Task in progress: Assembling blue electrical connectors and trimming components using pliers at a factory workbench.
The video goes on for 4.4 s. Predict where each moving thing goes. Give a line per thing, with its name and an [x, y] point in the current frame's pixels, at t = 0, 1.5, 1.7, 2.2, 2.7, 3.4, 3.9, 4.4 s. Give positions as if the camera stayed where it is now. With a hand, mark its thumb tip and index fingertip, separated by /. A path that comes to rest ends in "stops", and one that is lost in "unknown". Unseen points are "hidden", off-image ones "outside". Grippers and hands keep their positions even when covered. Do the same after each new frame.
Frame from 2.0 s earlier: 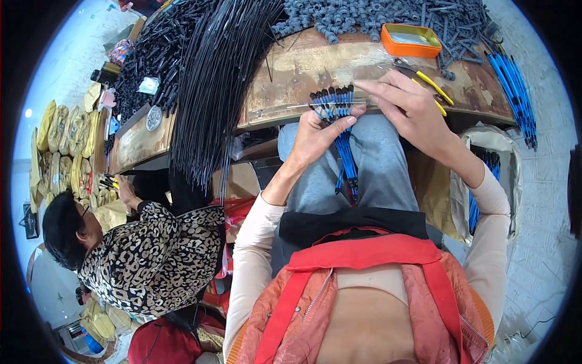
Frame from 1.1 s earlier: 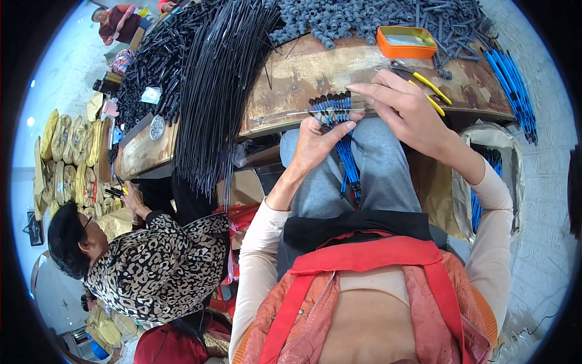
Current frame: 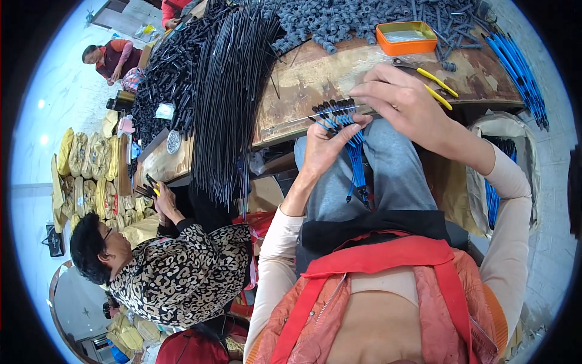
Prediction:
bundle of blue umbrella ribs: [352, 146] [352, 147] [355, 147] [354, 147] [352, 146] [356, 148] [341, 116] [358, 179]
left hand: [357, 127]/[362, 118] [362, 131]/[366, 121] [363, 131]/[368, 120] [364, 130]/[369, 120] [362, 129]/[367, 120] [368, 131]/[373, 120] [356, 72]/[344, 43] [375, 172]/[381, 157]
right hand: [375, 103]/[358, 92] [370, 108]/[347, 96] [371, 109]/[346, 95] [372, 107]/[346, 95] [392, 92]/[383, 85] [382, 99]/[370, 86] [370, 98]/[330, 120] [389, 110]/[355, 130]

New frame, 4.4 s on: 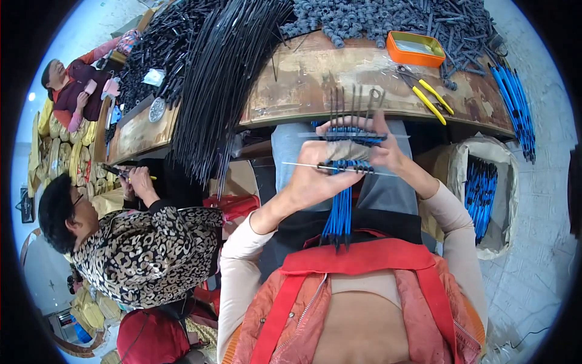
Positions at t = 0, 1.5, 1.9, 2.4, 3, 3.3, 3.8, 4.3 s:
bundle of blue umbrella ribs: [343, 173] [339, 115] [331, 119] [337, 137] [338, 143] [335, 139] stops
left hand: [363, 168]/[372, 154] [344, 113]/[341, 92] [331, 126]/[311, 96] [342, 130]/[346, 96] [345, 130]/[353, 104] [342, 126]/[352, 104] [338, 128]/[345, 103] [340, 130]/[348, 101]
right hand: [384, 111]/[346, 124] [329, 92]/[322, 88] [324, 95]/[319, 90] [334, 127]/[324, 119] [339, 136]/[328, 127] [336, 134]/[327, 124] [404, 52]/[401, 50] [411, 43]/[410, 40]

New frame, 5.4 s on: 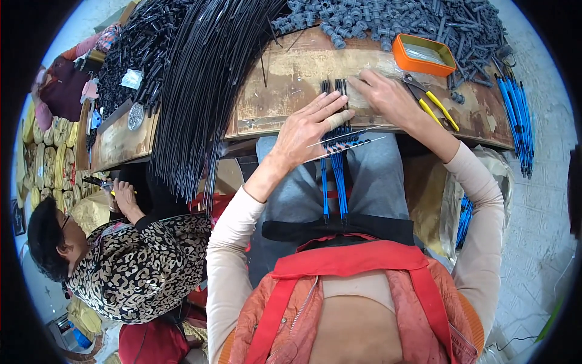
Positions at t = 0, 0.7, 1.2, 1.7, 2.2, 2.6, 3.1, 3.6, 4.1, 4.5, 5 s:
bundle of blue umbrella ribs: [336, 150] [338, 153] [337, 153] [337, 151] [352, 138] [358, 170] [349, 189] [345, 173] [349, 159] stops
gray plastic notched hub: hidden hidden hidden hidden hidden hidden hidden [333, 32] [300, 92] [311, 91] [321, 92]
left hand: [344, 144]/[353, 111] [351, 147]/[362, 112] [351, 145]/[364, 113] [350, 145]/[363, 114] [364, 146]/[362, 109] [367, 184]/[368, 170] [313, 166]/[321, 150] [342, 38]/[339, 27] [309, 99]/[305, 85] [303, 98]/[304, 73] [309, 97]/[317, 83]
right hand: [369, 95]/[352, 76] [356, 87]/[345, 77] [361, 86]/[351, 74] [370, 145]/[344, 104] [341, 136]/[332, 108] [344, 168]/[336, 145] [333, 174]/[326, 157] [327, 161]/[321, 146] [335, 151]/[328, 136] [335, 149]/[324, 137] [346, 147]/[327, 134]

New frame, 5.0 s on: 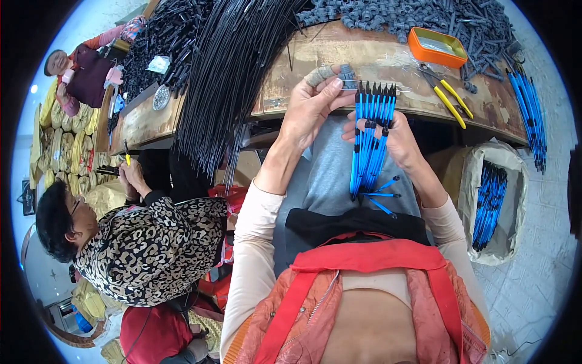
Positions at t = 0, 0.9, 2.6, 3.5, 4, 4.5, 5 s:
bundle of blue umbrella ribs: [371, 139] [370, 138] [368, 141] [363, 159] [360, 164] [358, 171] [363, 189]
gray plastic notched hub: [346, 77] [349, 79] [353, 77] [352, 92] [348, 101] [344, 112] [350, 143]
left hand: [336, 81]/[343, 69] [331, 77]/[344, 70] [352, 90]/[344, 70] [342, 102]/[351, 90] [336, 109]/[347, 97] [331, 121]/[343, 101] [339, 157]/[348, 129]
right hand: [371, 125]/[352, 118] [363, 124]/[350, 116] [376, 121]/[368, 112] [367, 137]/[357, 133] [369, 141]/[356, 141] [363, 150]/[350, 151] [364, 179]/[355, 180]

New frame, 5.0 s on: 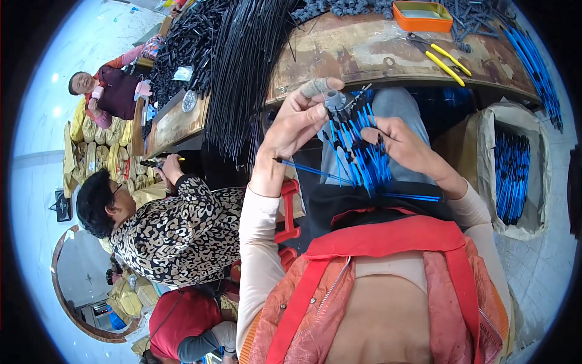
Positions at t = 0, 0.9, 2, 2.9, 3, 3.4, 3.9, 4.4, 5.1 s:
bundle of blue umbrella ribs: [358, 146] [350, 167] [371, 156] [368, 162] [368, 164] [366, 165] [350, 169] [349, 179] [319, 170]
gray plastic notched hub: [335, 102] [314, 128] [356, 112] [344, 121] [345, 121] [340, 120] [323, 130] [323, 140] [289, 139]
left hand: [325, 113]/[333, 92] [326, 142]/[323, 133] [358, 124]/[366, 113] [354, 129]/[350, 121] [353, 128]/[349, 121] [345, 124]/[348, 118] [327, 137]/[335, 126] [337, 144]/[326, 137] [311, 146]/[298, 134]
right hand: [360, 138]/[355, 143] [347, 153]/[352, 154] [370, 147]/[372, 154] [371, 158]/[366, 150] [374, 158]/[368, 149] [374, 153]/[368, 145] [354, 163]/[355, 159] [354, 169]/[351, 158] [325, 155]/[320, 148]

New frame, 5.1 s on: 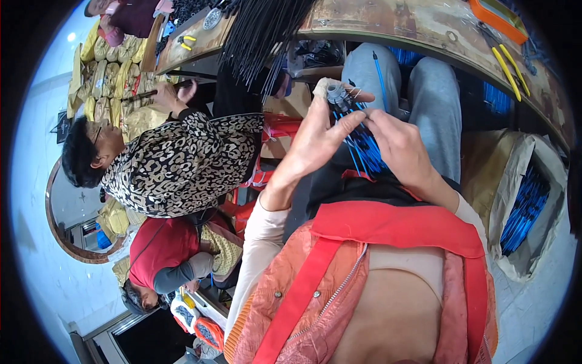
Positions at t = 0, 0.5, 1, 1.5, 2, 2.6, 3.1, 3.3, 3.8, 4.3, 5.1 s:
bundle of blue umbrella ribs: [360, 141] [362, 162] [364, 178] [388, 177] [392, 183] [391, 195] [389, 197] [387, 202] [413, 197] [394, 198] [396, 182]
yellow-handled pliers: [505, 62] [505, 62] [505, 62] [520, 69] [460, 135] [466, 148] [469, 143] [472, 161] [468, 209] [450, 196] [450, 179]
gray plastic notched hub: [336, 95] [346, 111] [330, 136] [382, 146] [404, 139] [411, 150] [414, 150] [414, 158] [426, 191] [410, 163] [405, 138]
left hand: [361, 112]/[348, 92] [377, 132]/[372, 113] [368, 149]/[362, 141] [406, 162]/[405, 155] [425, 160]/[419, 151] [427, 176]/[425, 164] [428, 177]/[427, 164] [425, 183]/[424, 173] [424, 208]/[430, 196] [424, 193]/[440, 166] [429, 175]/[437, 143]
right hand: [371, 125]/[368, 116] [375, 146]/[374, 141] [458, 142]/[463, 139] [516, 87]/[520, 75] [482, 158]/[456, 120] [486, 169]/[463, 134] [494, 160]/[463, 137] [486, 185]/[464, 153] [456, 241]/[471, 203] [448, 239]/[459, 197] [463, 214]/[457, 190]

